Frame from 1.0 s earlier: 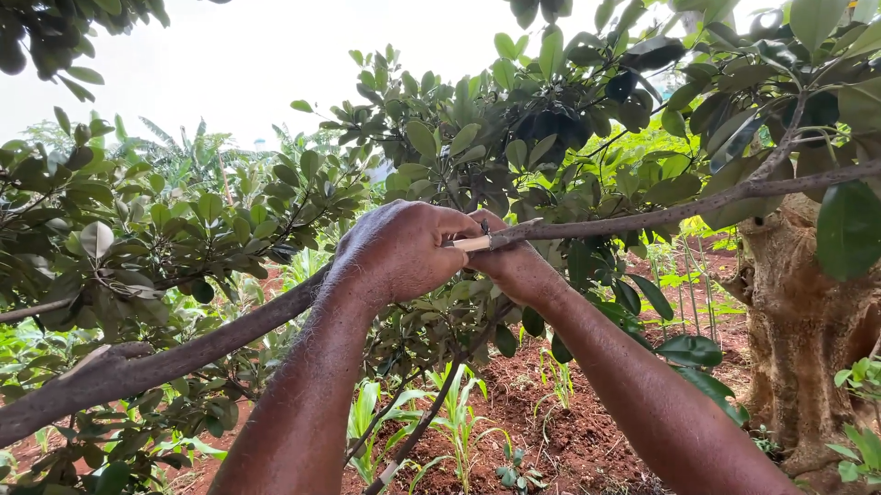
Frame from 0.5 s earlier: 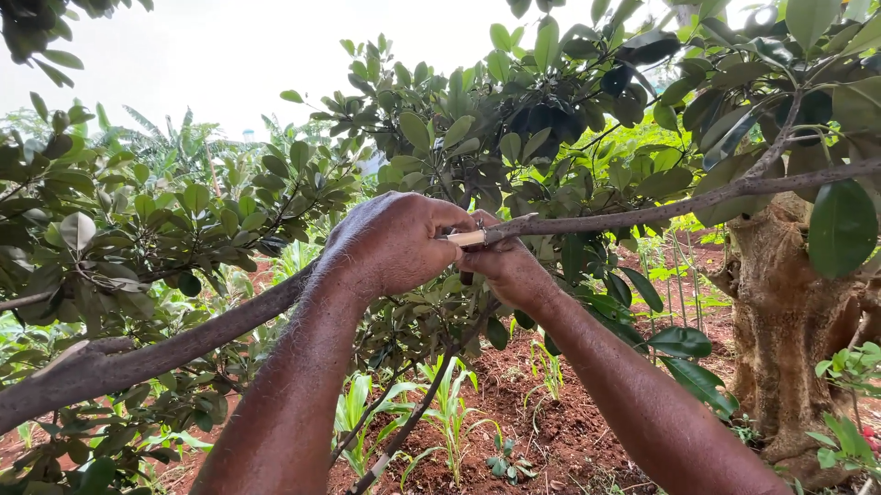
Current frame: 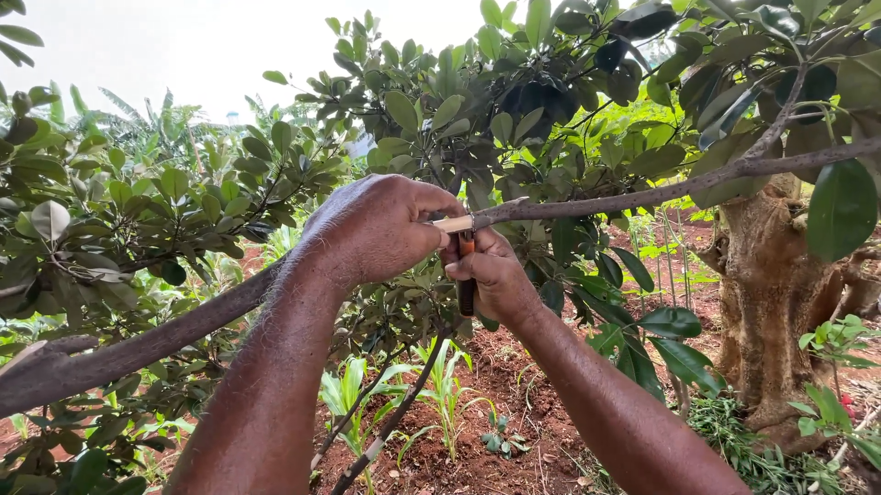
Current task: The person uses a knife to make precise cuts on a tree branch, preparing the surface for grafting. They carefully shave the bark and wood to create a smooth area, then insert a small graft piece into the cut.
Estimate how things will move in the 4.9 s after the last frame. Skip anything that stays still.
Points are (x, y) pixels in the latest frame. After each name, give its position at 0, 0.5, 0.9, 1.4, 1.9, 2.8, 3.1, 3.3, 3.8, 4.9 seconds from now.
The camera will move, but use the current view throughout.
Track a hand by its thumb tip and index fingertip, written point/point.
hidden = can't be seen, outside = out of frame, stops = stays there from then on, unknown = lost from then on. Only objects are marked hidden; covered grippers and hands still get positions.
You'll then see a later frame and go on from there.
knife with black and orange handle: (467, 272) (472, 291) (480, 316) (542, 332) (576, 402) (481, 209) (478, 210) (478, 209) (476, 211) (628, 173)
left hand: (445, 238)/(465, 215) (437, 234)/(445, 228) (422, 227)/(429, 231) (401, 236)/(423, 229) (397, 245)/(419, 228) (369, 216)/(402, 223) (366, 215)/(390, 229) (365, 218)/(389, 234) (359, 222)/(385, 234) (361, 215)/(398, 218)
right hand: (449, 273)/(446, 250) (451, 288)/(450, 265) (455, 305)/(457, 283) (495, 290)/(485, 283) (546, 335)/(553, 337) (497, 219)/(496, 193) (490, 217)/(489, 195) (489, 217)/(489, 196) (485, 218)/(485, 197) (519, 222)/(495, 210)

